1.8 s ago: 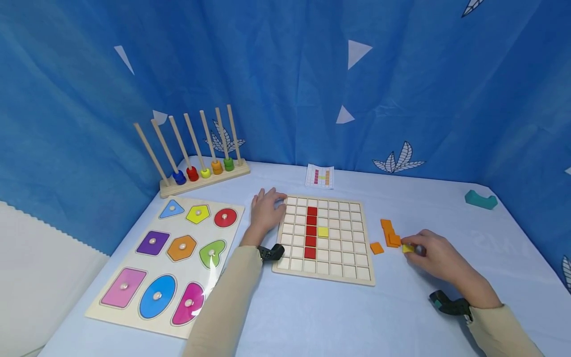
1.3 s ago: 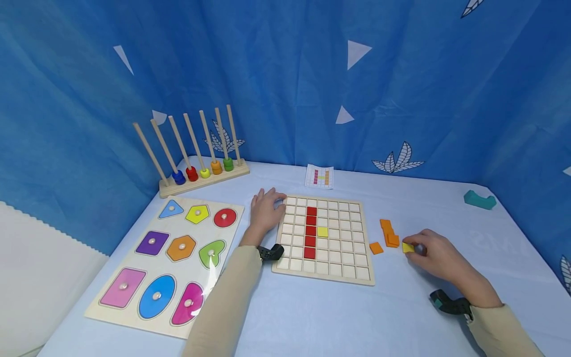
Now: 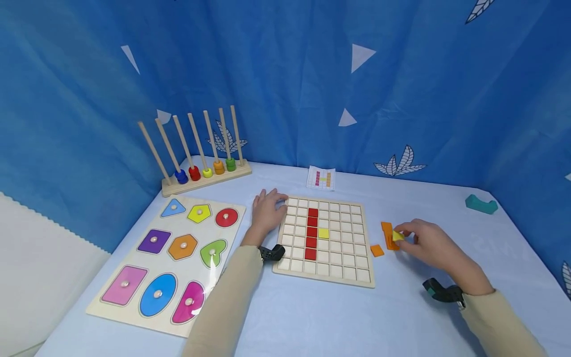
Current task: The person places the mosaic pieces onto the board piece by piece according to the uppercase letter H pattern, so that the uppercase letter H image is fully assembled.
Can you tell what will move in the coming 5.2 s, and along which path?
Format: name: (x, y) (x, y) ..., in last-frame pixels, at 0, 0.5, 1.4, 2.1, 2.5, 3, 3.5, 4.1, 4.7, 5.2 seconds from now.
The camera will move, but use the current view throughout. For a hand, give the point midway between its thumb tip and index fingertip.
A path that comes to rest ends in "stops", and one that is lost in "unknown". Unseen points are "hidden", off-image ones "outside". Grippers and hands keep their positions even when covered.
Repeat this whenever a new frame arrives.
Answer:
yellow square tile: (398, 236) (350, 232) (334, 233) stops
right hand: (396, 242) (349, 237) (333, 237) (335, 238) (335, 238) (338, 237) (353, 237) (368, 244) (373, 248) (375, 250)

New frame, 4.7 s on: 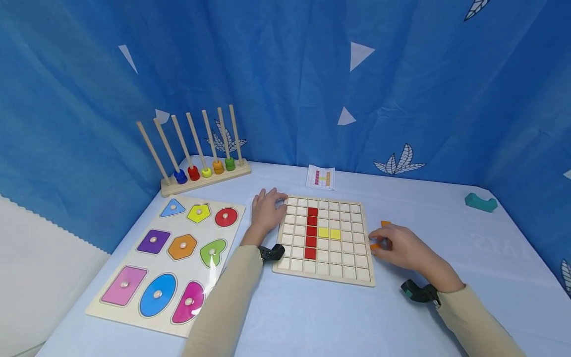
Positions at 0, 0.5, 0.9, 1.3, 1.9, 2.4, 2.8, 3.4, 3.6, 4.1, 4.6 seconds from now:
orange square tile: (376, 249) (376, 248) (377, 249) (375, 247) (375, 246) (375, 245) (375, 244) (369, 235) (366, 231) (354, 222) (348, 216)
right hand: (373, 246) (375, 248) (377, 250) (376, 251) (376, 250) (375, 248) (375, 247) (370, 238) (365, 234) (352, 224) (347, 220)

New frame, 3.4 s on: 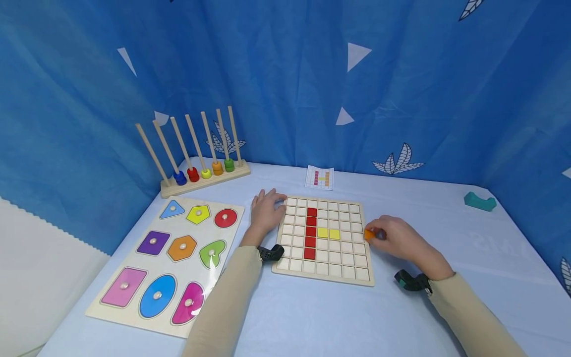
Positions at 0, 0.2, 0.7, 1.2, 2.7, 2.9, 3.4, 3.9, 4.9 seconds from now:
orange square tile: (368, 235) (365, 231) (352, 221) (347, 216) stops
right hand: (369, 238) (364, 234) (351, 224) (346, 220) (343, 217) (343, 218) (343, 218) (343, 218) (363, 219)

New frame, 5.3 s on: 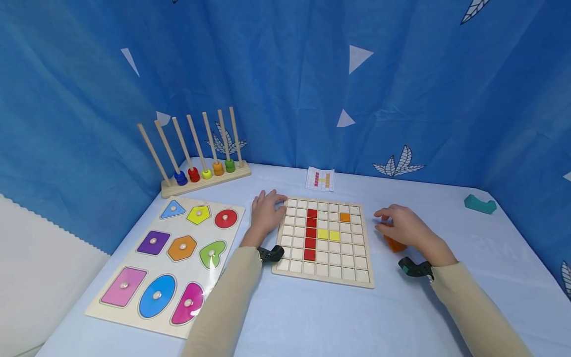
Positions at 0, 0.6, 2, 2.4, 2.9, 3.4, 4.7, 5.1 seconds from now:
orange square tile: hidden (385, 227) (385, 225) (385, 224) (385, 224) (383, 223) (361, 223) (347, 226)
right hand: (376, 225) (386, 230) (384, 227) (384, 227) (384, 227) (384, 227) (359, 226) (347, 228)

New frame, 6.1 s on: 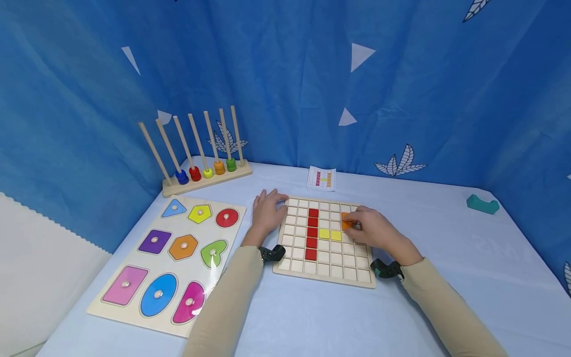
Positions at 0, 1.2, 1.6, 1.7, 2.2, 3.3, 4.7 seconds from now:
right hand: (345, 227) (346, 227) (346, 227) (346, 227) (352, 227) (386, 233) (404, 250)

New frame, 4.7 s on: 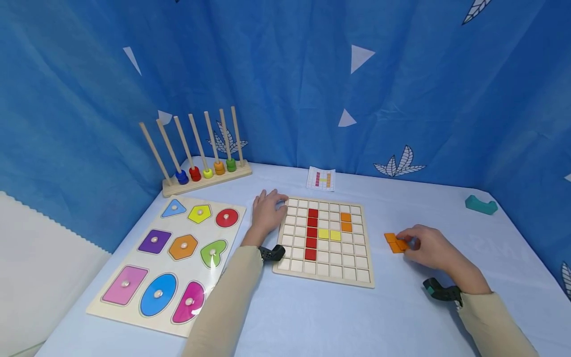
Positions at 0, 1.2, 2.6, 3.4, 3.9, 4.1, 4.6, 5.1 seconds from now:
orange square tile: (401, 244) (401, 241) (372, 234) (349, 231) stops
right hand: (403, 250) (403, 248) (372, 239) (347, 237) stops

